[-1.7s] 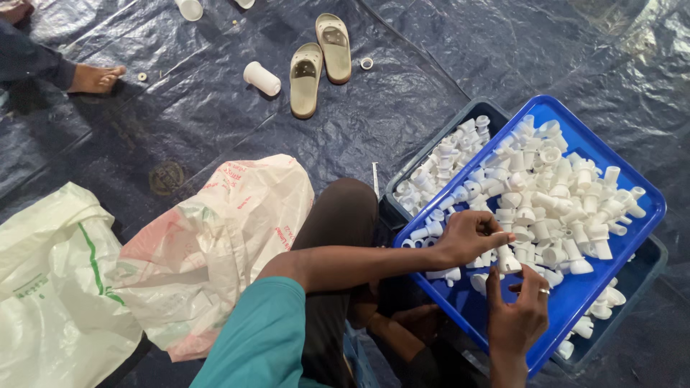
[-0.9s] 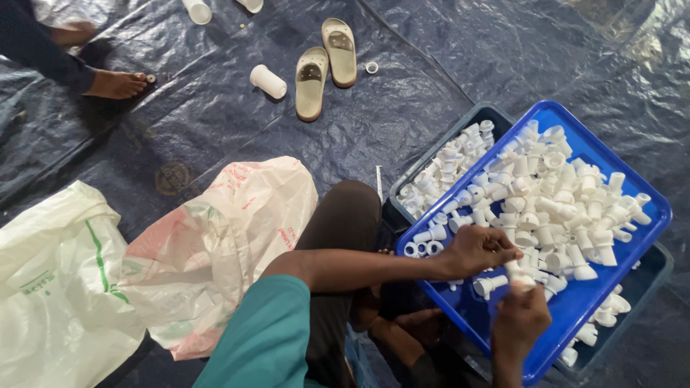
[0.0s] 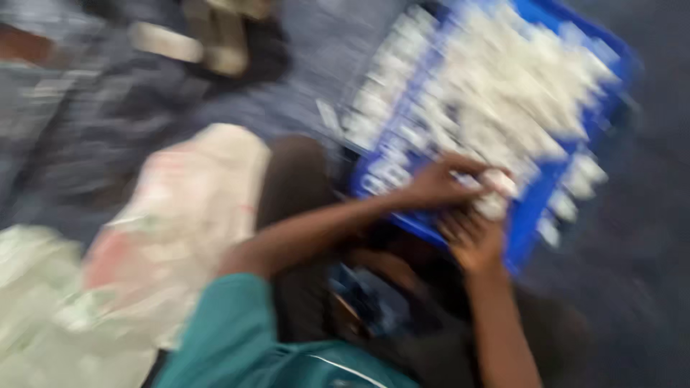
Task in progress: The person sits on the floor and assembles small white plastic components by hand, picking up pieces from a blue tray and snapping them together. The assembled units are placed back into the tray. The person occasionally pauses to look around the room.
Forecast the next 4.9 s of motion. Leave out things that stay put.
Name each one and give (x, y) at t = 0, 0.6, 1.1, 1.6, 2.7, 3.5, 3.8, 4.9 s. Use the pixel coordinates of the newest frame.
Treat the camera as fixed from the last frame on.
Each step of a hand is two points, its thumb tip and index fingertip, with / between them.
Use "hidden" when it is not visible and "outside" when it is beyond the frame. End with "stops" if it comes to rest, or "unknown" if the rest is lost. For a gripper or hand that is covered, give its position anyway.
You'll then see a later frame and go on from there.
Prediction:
white plastic tap body: (495, 192) (500, 184) (497, 186) (610, 188) hidden hidden hidden hidden
white plastic tap body: hidden hidden hidden hidden (482, 177) (477, 164) (462, 165) (483, 165)
left hand: (495, 193)/(506, 175) (504, 181)/(509, 169) (492, 171)/(496, 172) (494, 191)/(500, 169) (475, 174)/(469, 155) (479, 143)/(451, 171) (444, 163)/(456, 141) (478, 146)/(467, 166)
right hand: (512, 204)/(472, 206) (503, 194)/(511, 190) (489, 198)/(508, 190) (592, 195)/(596, 202) (449, 214)/(469, 185) (432, 228)/(432, 213) (473, 222)/(492, 206) (439, 224)/(445, 210)

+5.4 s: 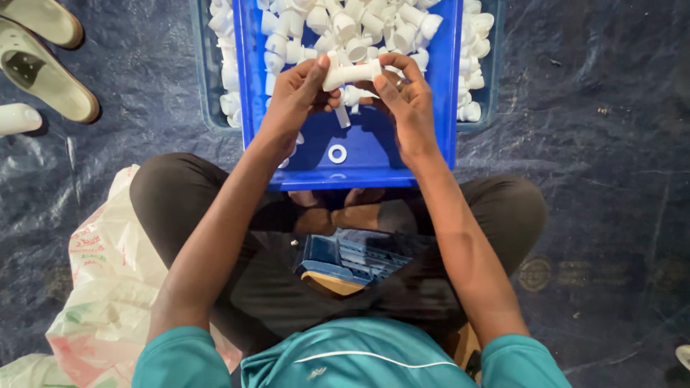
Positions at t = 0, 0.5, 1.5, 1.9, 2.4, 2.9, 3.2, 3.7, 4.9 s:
white plastic tap body: (349, 74) (359, 89) (342, 81) (343, 82) (348, 86) (361, 87) (366, 95) (373, 103) (368, 99)
white plastic ring nut: (376, 71) (388, 88) (372, 89) (374, 89) (377, 93) (385, 95) (388, 103) (396, 110) (390, 110)
left hand: (321, 58)/(338, 82) (347, 105)/(355, 74) (333, 95)/(334, 60) (334, 96)/(334, 62) (328, 91)/(332, 49) (350, 97)/(359, 60) (350, 99)/(360, 67) (350, 105)/(361, 81) (352, 116)/(348, 77)
right hand: (378, 78)/(381, 58) (394, 75)/(381, 92) (386, 86)/(374, 74) (376, 104)/(380, 77) (374, 102)/(383, 83) (384, 103)/(391, 89) (389, 112)/(395, 97) (402, 110)/(404, 101) (393, 110)/(394, 99)

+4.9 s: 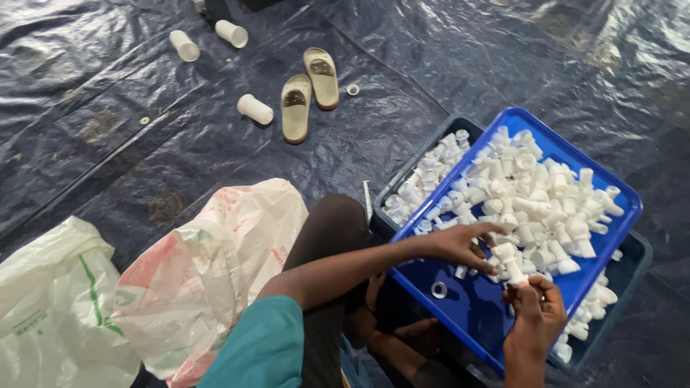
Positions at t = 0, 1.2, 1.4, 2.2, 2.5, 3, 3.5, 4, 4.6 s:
white plastic tap body: (509, 263) (516, 264) (507, 256) (507, 253) (504, 253) (505, 254) (495, 271) (500, 266) (593, 289)
white plastic ring nut: (519, 281) (529, 282) (514, 276) (518, 269) (513, 269) (514, 272) (502, 287) (509, 281) (592, 305)
left hand: (494, 264)/(502, 241) (509, 265)/(524, 252) (509, 248)/(517, 243) (505, 241)/(513, 241) (504, 240)/(508, 243) (503, 245)/(510, 244) (494, 258)/(501, 257) (498, 252)/(505, 254) (493, 272)/(507, 234)
right hand: (523, 283)/(526, 277) (538, 281)/(525, 286) (533, 274)/(508, 280) (516, 271)/(515, 275) (519, 271)/(505, 282) (535, 274)/(512, 292) (497, 284)/(500, 291) (506, 285)/(518, 283) (587, 304)/(575, 321)

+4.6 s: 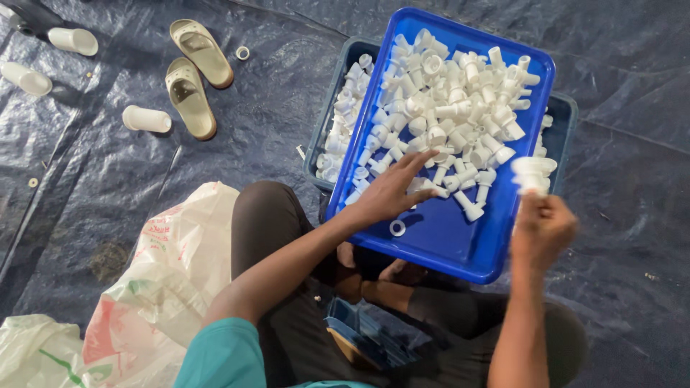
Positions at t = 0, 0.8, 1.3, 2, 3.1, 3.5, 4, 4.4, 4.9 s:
white plastic ring nut: (398, 227) (398, 227) (394, 229) (434, 185) (434, 177) (434, 179) (454, 171) (496, 178) (458, 197)
left hand: (433, 196)/(436, 152) (406, 199)/(410, 185) (389, 213)/(391, 209) (423, 186)/(429, 172) (431, 173)/(434, 169) (427, 169)/(433, 168) (418, 155)/(423, 150) (402, 198)/(413, 178) (399, 221)/(402, 201)
right hand: (528, 192)/(521, 211) (402, 225)/(412, 201) (401, 232)/(406, 227) (433, 192)/(441, 185) (433, 190)/(437, 175) (435, 188)/(441, 172) (455, 182)/(461, 163) (496, 181)/(503, 171) (455, 199)/(465, 182)

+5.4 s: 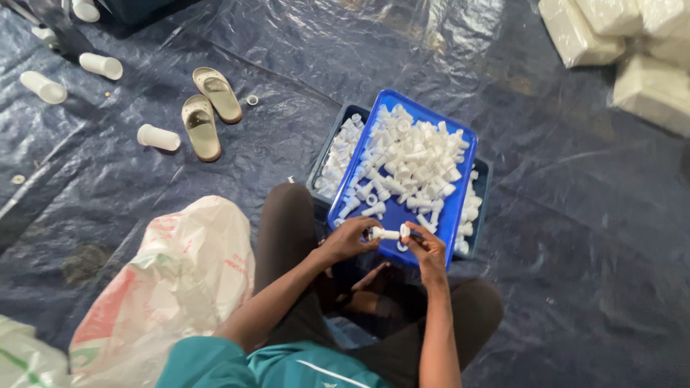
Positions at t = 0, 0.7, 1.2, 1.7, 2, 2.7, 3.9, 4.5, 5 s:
white plastic ring nut: (404, 233) (427, 259) (402, 266) (390, 242) (432, 219) (434, 225) hidden hidden hidden
white plastic tap body: (384, 234) (379, 249) (378, 261) (367, 241) (406, 218) (413, 217) (427, 228) (422, 225) (421, 231)
left hand: (380, 242)/(382, 226) (373, 256)/(373, 245) (371, 267)/(372, 252) (356, 242)/(360, 237) (397, 227)/(399, 218) (419, 225)/(420, 199) (429, 225)/(426, 226) (440, 239)/(427, 231) (409, 217)/(421, 234)
right hand: (406, 239)/(409, 224) (414, 268)/(424, 256) (400, 273)/(403, 261) (386, 252)/(391, 239) (424, 231)/(435, 218) (426, 233)/(440, 215) (429, 231)/(440, 208) (421, 233)/(432, 219) (424, 234)/(428, 219)

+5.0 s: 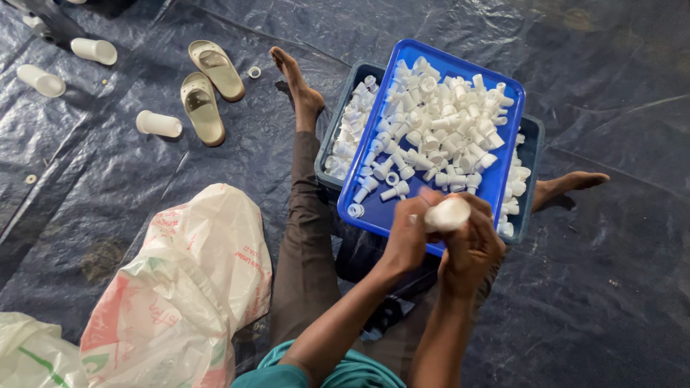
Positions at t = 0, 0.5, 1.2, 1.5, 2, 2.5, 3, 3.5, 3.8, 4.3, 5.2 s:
white plastic ring nut: hidden hidden hidden hidden hidden hidden (491, 205) (486, 200) (476, 202) stops
white plastic tap body: (446, 216) (431, 208) (428, 199) (420, 200) (423, 191) (431, 209) (464, 204) (463, 202) (454, 207) (457, 202) (457, 195)
left hand: (429, 201)/(448, 216) (415, 192)/(442, 212) (406, 184)/(437, 199) (400, 179)/(427, 198) (418, 188)/(431, 198) (410, 181)/(437, 208) (441, 198)/(455, 187) (447, 221)/(452, 193) (439, 202)/(445, 205) (443, 186)/(452, 212) (441, 222)/(451, 183)
right hand: (449, 221)/(455, 199) (438, 217)/(447, 196) (436, 207)/(445, 193) (427, 206)/(435, 194) (432, 202)/(436, 190) (439, 214)/(441, 188) (493, 216)/(490, 197) (496, 208)/(485, 191) (486, 210)/(478, 192) (486, 205)/(484, 190) (487, 199)/(476, 195)

